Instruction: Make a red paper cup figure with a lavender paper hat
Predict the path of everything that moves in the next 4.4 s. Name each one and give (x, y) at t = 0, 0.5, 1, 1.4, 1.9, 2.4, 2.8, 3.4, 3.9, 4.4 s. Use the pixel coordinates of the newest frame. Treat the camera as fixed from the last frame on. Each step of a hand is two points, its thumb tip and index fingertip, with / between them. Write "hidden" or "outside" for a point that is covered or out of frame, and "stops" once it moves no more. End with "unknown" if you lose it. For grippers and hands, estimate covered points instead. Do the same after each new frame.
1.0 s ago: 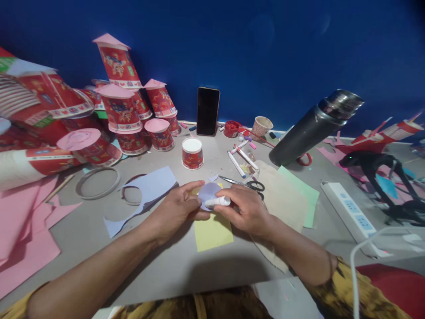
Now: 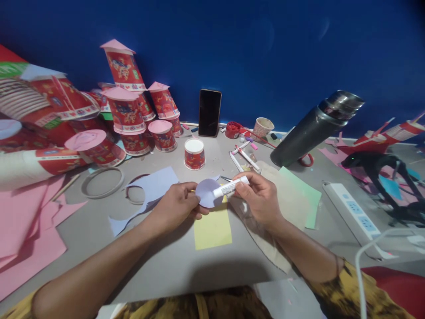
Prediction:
lavender paper cone hat: (208, 192) (206, 198) (213, 198) (216, 191) (215, 187) (215, 189) (213, 197) (216, 187) (214, 198) (214, 192)
white glue stick: (230, 186) (226, 192) (224, 194) (227, 187) (226, 188) (225, 190) (223, 197) (226, 187) stops
left hand: (206, 200)/(208, 194) (203, 192)/(196, 204) (209, 191)/(201, 201) (215, 199)/(211, 211) (212, 198)/(212, 207) (214, 198)/(212, 209) (207, 192)/(202, 210) (217, 204)/(209, 216) (207, 196)/(206, 214) (213, 204)/(207, 211)
right hand: (235, 182)/(234, 184) (228, 188)/(229, 189) (223, 191)/(224, 191) (228, 183)/(229, 185) (226, 188)/(225, 185) (226, 190)/(224, 187) (223, 199)/(221, 193) (229, 188)/(226, 185) stops

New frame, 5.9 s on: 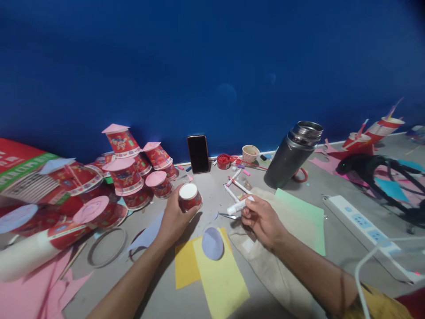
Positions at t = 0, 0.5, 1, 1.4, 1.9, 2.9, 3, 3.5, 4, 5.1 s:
red paper cup: (190, 198) (180, 228) (184, 230) (186, 236) (170, 218) (186, 235) (187, 237) (176, 243) (192, 250) (176, 247)
white glue stick: (240, 206) (228, 173) (200, 200) (204, 193) (204, 191) (199, 204) (199, 213) (203, 212) (203, 201) (206, 216)
left hand: (198, 203)/(188, 187) (178, 225)/(195, 209) (200, 245)/(200, 214) (196, 246)/(198, 215) (186, 223)/(173, 201) (202, 248)/(201, 216) (202, 249)/(203, 220) (178, 248)/(200, 227) (198, 270)/(208, 237) (167, 240)/(194, 235)
right hand: (244, 202)/(242, 202) (229, 164)/(229, 169) (191, 206)/(195, 205) (197, 184)/(205, 192) (199, 187)/(203, 194) (191, 207)/(195, 209) (189, 219)/(195, 220) (199, 225)/(196, 216) (191, 205)/(201, 206) (197, 228)/(199, 220)

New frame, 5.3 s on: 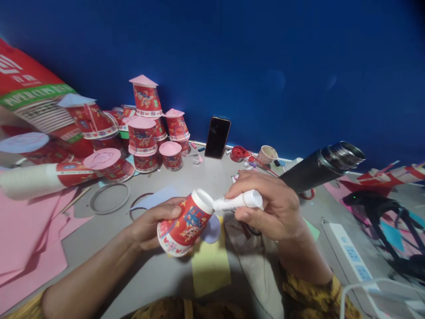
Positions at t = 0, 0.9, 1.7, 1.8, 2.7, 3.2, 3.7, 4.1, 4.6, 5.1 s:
lavender paper cone hat: (212, 230) (212, 230) (212, 230) (212, 230) (212, 230) (208, 233) (205, 200) (201, 198) stops
red paper cup: (187, 223) (201, 230) (198, 204) (195, 199) (195, 196) (201, 194) (201, 204) stops
white glue stick: (238, 201) (225, 190) (229, 174) (241, 165) hidden hidden hidden hidden hidden hidden
left hand: (181, 212)/(205, 215) (202, 245)/(216, 216) (208, 215)/(204, 190) (204, 209)/(198, 185) (204, 204)/(193, 186) (207, 203)/(200, 183) (189, 195)/(193, 180) (202, 203)/(202, 178) (200, 197)/(202, 181) (199, 200)/(201, 183)
right hand: (232, 217)/(227, 205) (218, 188)/(222, 191) (226, 182)/(225, 173) (239, 172)/(239, 161) (239, 206)/(231, 203) (221, 228)/(219, 232) (216, 187)/(220, 186) (211, 184)/(216, 186) (210, 183)/(214, 182) (206, 192)/(202, 180)

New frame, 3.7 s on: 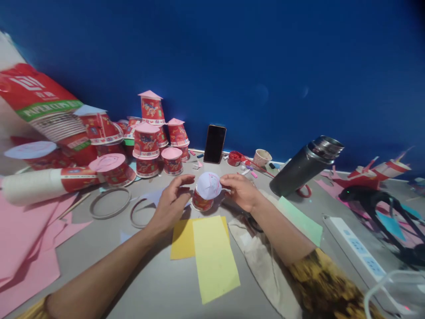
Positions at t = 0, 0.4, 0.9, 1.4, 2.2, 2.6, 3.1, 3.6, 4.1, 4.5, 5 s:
left hand: (191, 193)/(194, 179) (205, 197)/(203, 174) (202, 192)/(203, 179) (201, 197)/(203, 180) (199, 190)/(191, 198) (199, 193)/(192, 197) (199, 192)/(193, 173) (203, 197)/(203, 177) (202, 197)/(203, 178) (201, 191)/(202, 178) (200, 190)/(202, 178)
right hand: (217, 180)/(220, 182) (212, 179)/(217, 183) (211, 180)/(214, 180) (207, 189)/(202, 179) (207, 189)/(203, 179) (207, 189)/(203, 179) (215, 179)/(217, 181) (210, 191)/(206, 176) (209, 192)/(206, 179) stops

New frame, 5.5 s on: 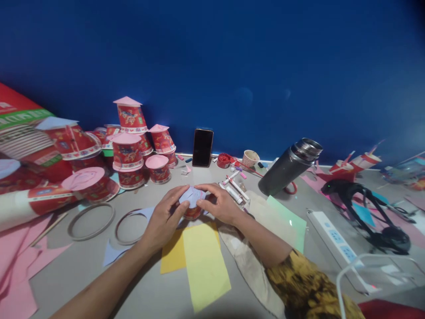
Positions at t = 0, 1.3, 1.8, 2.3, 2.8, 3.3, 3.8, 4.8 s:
left hand: (188, 201)/(190, 187) (186, 189)/(193, 187) (185, 190)/(192, 188) (185, 191)/(192, 187) (185, 191)/(191, 187) (182, 193)/(188, 186) (182, 200)/(189, 190) (186, 204)/(188, 189)

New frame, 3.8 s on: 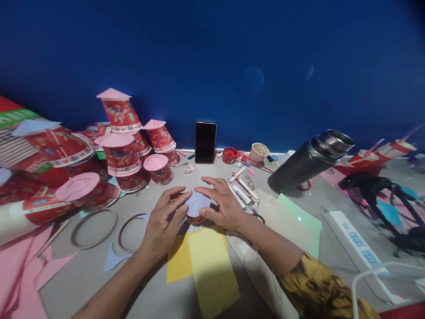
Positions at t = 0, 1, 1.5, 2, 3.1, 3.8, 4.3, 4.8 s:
lavender paper cone hat: (197, 204) (197, 203) (196, 205) hidden (37, 207) (127, 184) (118, 187) (111, 188)
red paper cup: (197, 220) (198, 218) (199, 219) hidden (82, 211) (146, 196) (138, 196) (131, 196)
left hand: (185, 206)/(192, 194) (190, 211)/(191, 193) (200, 219)/(183, 187) unknown
right hand: (196, 214)/(195, 190) (198, 212)/(202, 186) (214, 201)/(209, 182) (205, 210)/(203, 212) (202, 215)/(204, 221) (203, 213)/(203, 220) (160, 189)/(170, 165) (151, 182)/(166, 165)

